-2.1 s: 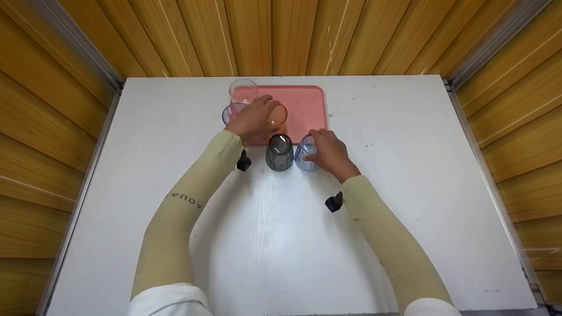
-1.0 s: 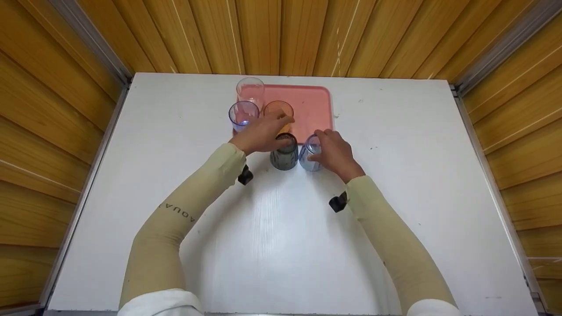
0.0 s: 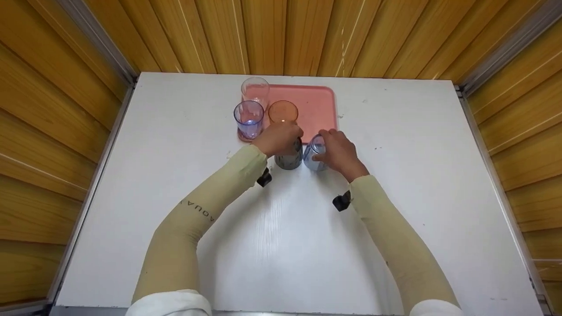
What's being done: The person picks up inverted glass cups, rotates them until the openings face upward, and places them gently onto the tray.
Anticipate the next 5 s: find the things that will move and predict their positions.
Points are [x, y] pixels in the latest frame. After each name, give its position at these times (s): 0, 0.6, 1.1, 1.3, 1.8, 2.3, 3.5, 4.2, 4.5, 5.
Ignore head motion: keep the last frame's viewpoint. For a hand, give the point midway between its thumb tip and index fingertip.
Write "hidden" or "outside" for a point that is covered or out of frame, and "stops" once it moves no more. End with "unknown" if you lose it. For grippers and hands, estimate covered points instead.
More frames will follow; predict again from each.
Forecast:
light blue glass cup: [314, 154] [314, 154] [314, 153] [314, 153] [315, 153] [315, 153] [321, 148] [324, 144] [325, 141] [326, 138]
left hand: [305, 149] [304, 150] [305, 149] [304, 150] [304, 148] [303, 150] [319, 150] [323, 146] stops
right hand: [320, 149] [320, 149] [321, 149] [320, 149] [320, 149] [320, 149] [330, 141] [334, 135] stops

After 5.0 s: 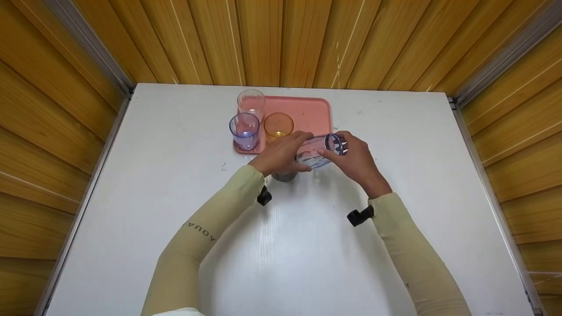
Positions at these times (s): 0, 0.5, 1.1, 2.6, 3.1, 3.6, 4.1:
left hand: [318, 156] [320, 156] [321, 156] [321, 144] [322, 145] [324, 147] [325, 142]
right hand: [331, 145] [330, 150] [328, 156] [334, 149] [332, 150] stops

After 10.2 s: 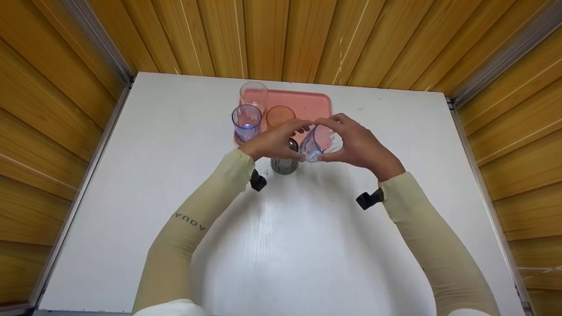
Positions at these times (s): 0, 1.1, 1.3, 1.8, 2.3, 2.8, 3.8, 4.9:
light blue glass cup: [321, 141] [323, 141] [323, 140] [323, 139] [323, 137] [323, 134] [319, 129] [318, 125]
left hand: [314, 144] [302, 154] stops

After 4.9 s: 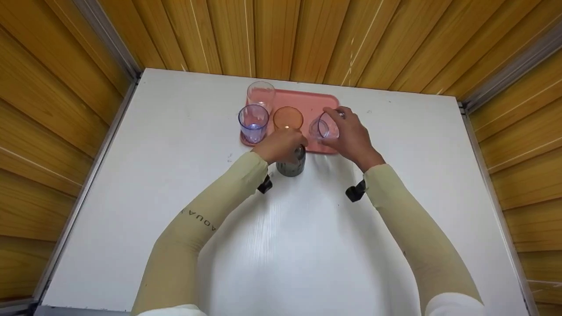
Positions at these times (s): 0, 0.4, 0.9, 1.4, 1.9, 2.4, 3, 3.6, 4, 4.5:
light blue glass cup: [326, 127] [324, 127] [324, 126] [323, 126] [321, 124] [322, 124] [322, 121] [322, 117] [323, 114] [322, 110]
right hand: [325, 128] [324, 126] [323, 126] [324, 125] [322, 124] [323, 124] [323, 119] [324, 114] [323, 110] [327, 106]

